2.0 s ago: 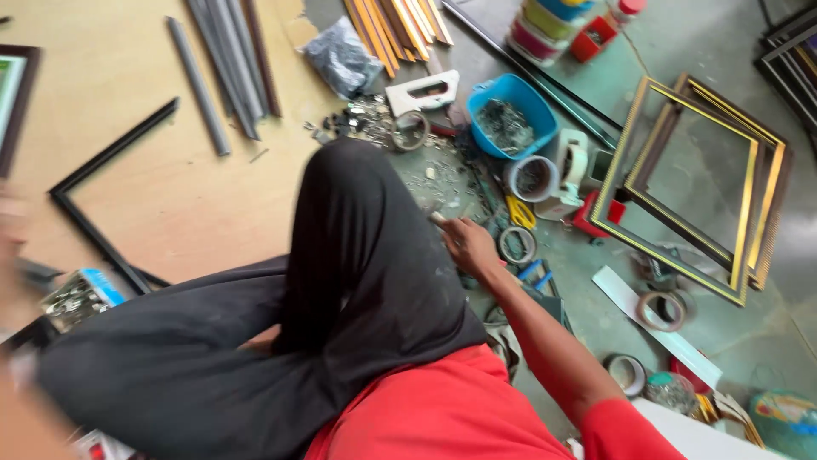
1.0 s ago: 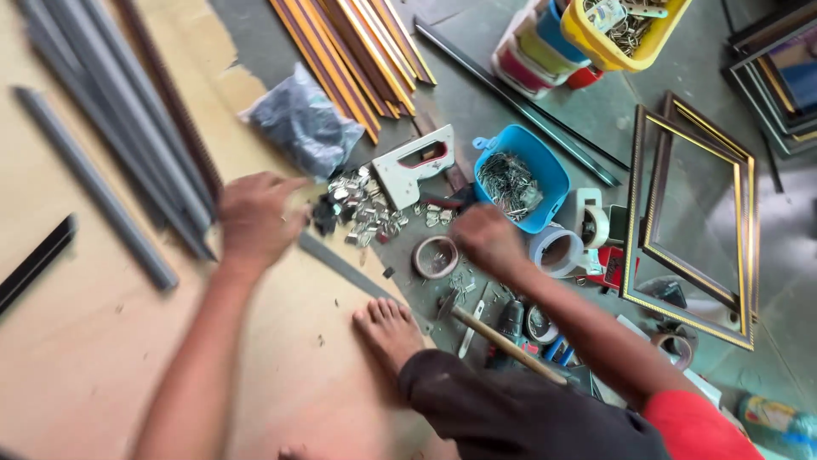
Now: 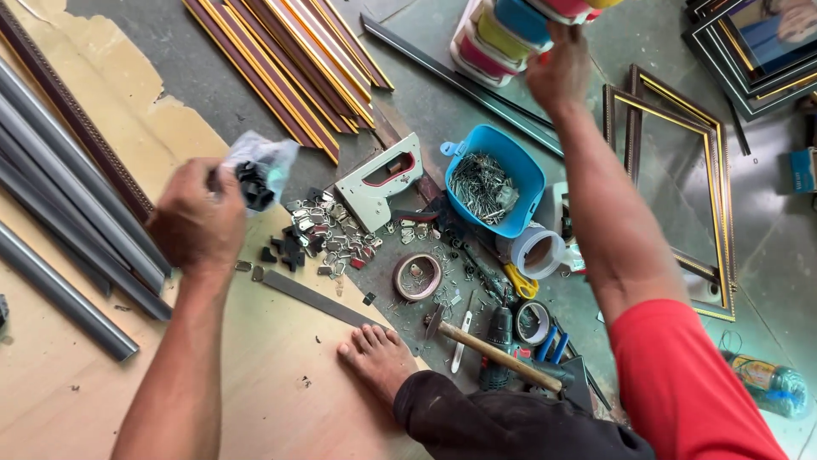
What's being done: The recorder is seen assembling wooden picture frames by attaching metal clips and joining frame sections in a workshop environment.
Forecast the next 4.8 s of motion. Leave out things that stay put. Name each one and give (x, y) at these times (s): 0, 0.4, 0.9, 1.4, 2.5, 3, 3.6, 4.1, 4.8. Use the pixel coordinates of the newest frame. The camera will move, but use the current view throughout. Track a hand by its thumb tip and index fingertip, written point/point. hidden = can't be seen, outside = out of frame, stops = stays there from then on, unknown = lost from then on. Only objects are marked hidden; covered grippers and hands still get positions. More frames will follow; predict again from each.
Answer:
clear plastic bag: (257, 172) (236, 172) (224, 163) (236, 156) (330, 210) (335, 218) (365, 259) (409, 263) (541, 77)
blue plastic drawer: (521, 19) (542, 21) (528, 30) hidden (536, 80) stops
left hand: (218, 169)/(218, 171) (188, 163)/(186, 160) (192, 159)/(188, 155) (209, 157)/(204, 158) (313, 219)/(305, 226) (323, 228)/(312, 228) (348, 254)/(335, 253) (364, 235)/(366, 247) (276, 263)/(277, 254)
right hand: (534, 53)/(552, 12) (550, 44)/(554, 3) (528, 70)/(530, 41) (564, 12)/(542, 9) (334, 214)/(346, 197) (353, 220)/(365, 218) (376, 257)/(384, 251) (451, 212)/(417, 203) (568, 87)/(587, 68)

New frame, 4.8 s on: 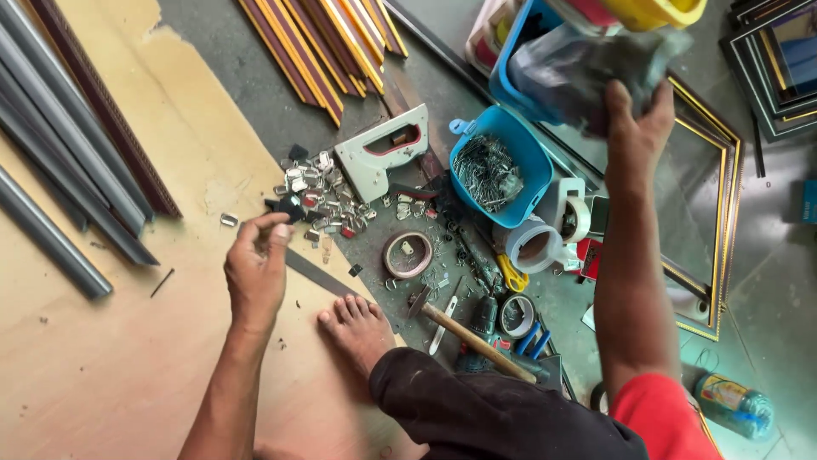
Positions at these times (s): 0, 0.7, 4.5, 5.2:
clear plastic bag: (591, 74) (560, 65) (783, 242) (783, 242)
pair of brown and gold picture frames: (683, 204) (683, 204) (689, 172) (635, 180)
right hand: (618, 90)/(642, 72) (610, 48)/(609, 47) (646, 233)/(653, 211) (510, 132)/(523, 92)

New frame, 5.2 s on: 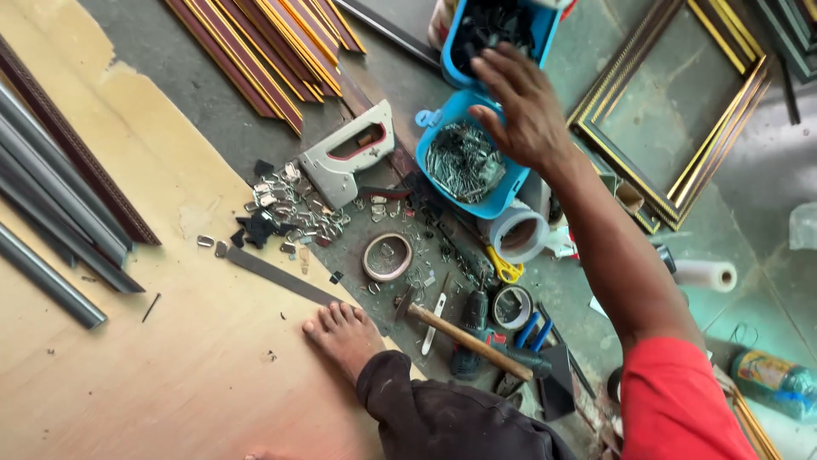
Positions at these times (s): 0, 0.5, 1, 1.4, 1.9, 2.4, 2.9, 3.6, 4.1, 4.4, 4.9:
bunch of small black clips: (258, 227) (258, 227) (251, 233) (254, 232) (242, 247) (187, 282) (216, 285) (252, 224) (250, 219) (244, 240) (307, 248)
right hand: (482, 104)/(490, 55) (492, 54)/(498, 58) (281, 251)/(264, 231) (286, 211)/(280, 204) (276, 221)/(277, 215) (260, 228)/(250, 208) (296, 197)/(293, 187) (257, 164)/(248, 145) (264, 201)/(263, 177) (271, 194)/(272, 196) (316, 213)/(295, 226)

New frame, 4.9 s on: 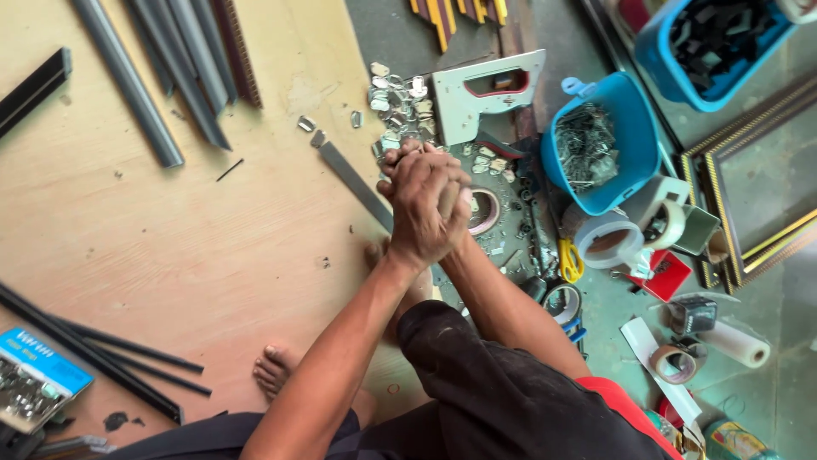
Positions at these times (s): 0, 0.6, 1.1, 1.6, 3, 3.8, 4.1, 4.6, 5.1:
white staple gun with red grip: (486, 95) (486, 95) (486, 95) (486, 95) (455, 109) (354, 21) (356, 39) stops
flat metal file: (356, 185) (375, 207) (365, 208) (290, 247) (178, 295) stops
bunch of small black clips: (425, 179) (744, 67) (706, 54) hidden hidden hidden hidden hidden hidden
bunch of metal frame hangers: (401, 109) (401, 109) (401, 109) (401, 109) (401, 109) (401, 109) (369, 144) (349, 154) (391, 176)
left hand: (462, 193)/(460, 182) (350, 206)/(386, 187) (368, 209)/(380, 203) (254, 242)/(244, 248) (318, 165)/(303, 146) (383, 178)/(341, 108) (393, 191)/(365, 112) (367, 200)/(349, 137) (390, 200)/(362, 147)
right hand: (436, 150)/(411, 154) (783, 48)/(751, 45) (683, 70)/(710, 50) (437, 191)/(441, 160) (472, 155)/(466, 94) outside (385, 135)/(383, 92) (354, 191)/(358, 126) (365, 176)/(367, 154)

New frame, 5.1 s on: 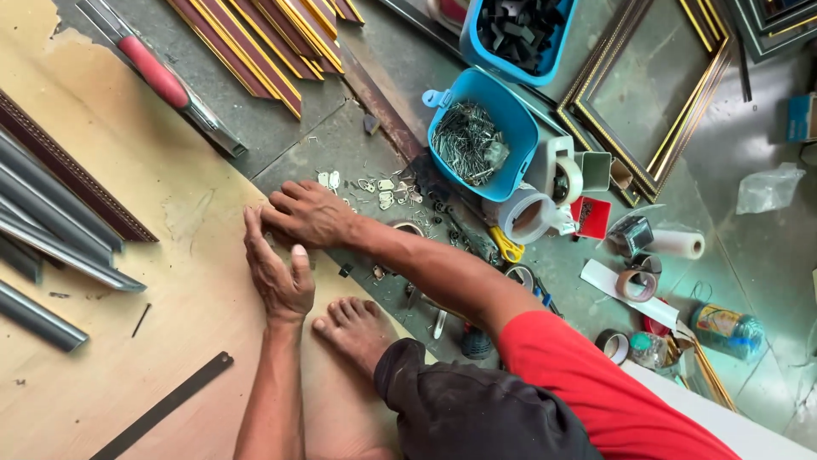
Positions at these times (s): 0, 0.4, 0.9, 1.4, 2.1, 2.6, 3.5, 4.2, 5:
bunch of metal frame hangers: (283, 227) (287, 193) (272, 284) (249, 289) (249, 293) (253, 290) (264, 281) (267, 281) (277, 247)
left hand: (299, 246)/(249, 210) (245, 237)/(249, 203) (245, 265)/(262, 234) (205, 275)/(227, 273) (202, 278)/(224, 283) (209, 275)/(231, 276) (219, 268)/(240, 267) (224, 267)/(244, 267) (228, 235)/(250, 233)
right hand: (273, 230)/(264, 210) (252, 190)/(267, 198) (245, 301)/(236, 275) (299, 256)/(272, 223) (311, 135)/(318, 157) (310, 232)/(307, 213) (325, 158)/(336, 160) (334, 186)/(350, 182) (326, 229)/(338, 210)

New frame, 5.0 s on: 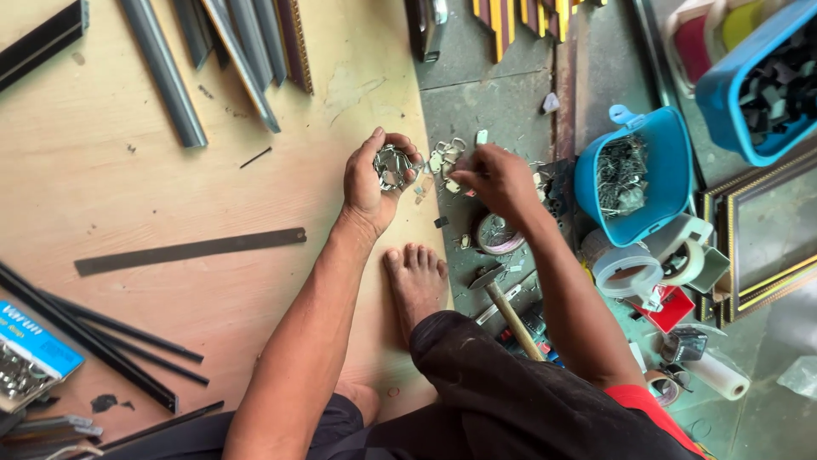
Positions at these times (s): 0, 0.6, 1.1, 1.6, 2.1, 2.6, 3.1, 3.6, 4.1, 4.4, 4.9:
bunch of metal frame hangers: (394, 167) (392, 186) (352, 175) (352, 177) (354, 175) (424, 147) (442, 129) (460, 112) (476, 96) stops
left hand: (377, 130)/(398, 142) (391, 152)/(416, 156) (343, 142)/(359, 150) (337, 145)/(354, 150) (341, 147)/(359, 152) (413, 121)/(434, 125) (566, 162)/(568, 131) (448, 159)/(448, 118) (449, 157)/(455, 133) (462, 161)/(454, 148) (463, 134)/(452, 123)
right hand: (452, 180)/(473, 171) (402, 201)/(402, 176) (474, 193)/(487, 162) (476, 189)/(489, 184) (465, 192)/(478, 185) (460, 152)/(457, 151) (508, 120)/(481, 101) (540, 78)/(524, 86) (476, 108)/(494, 95) (520, 149)/(540, 131) (539, 165)/(546, 161)

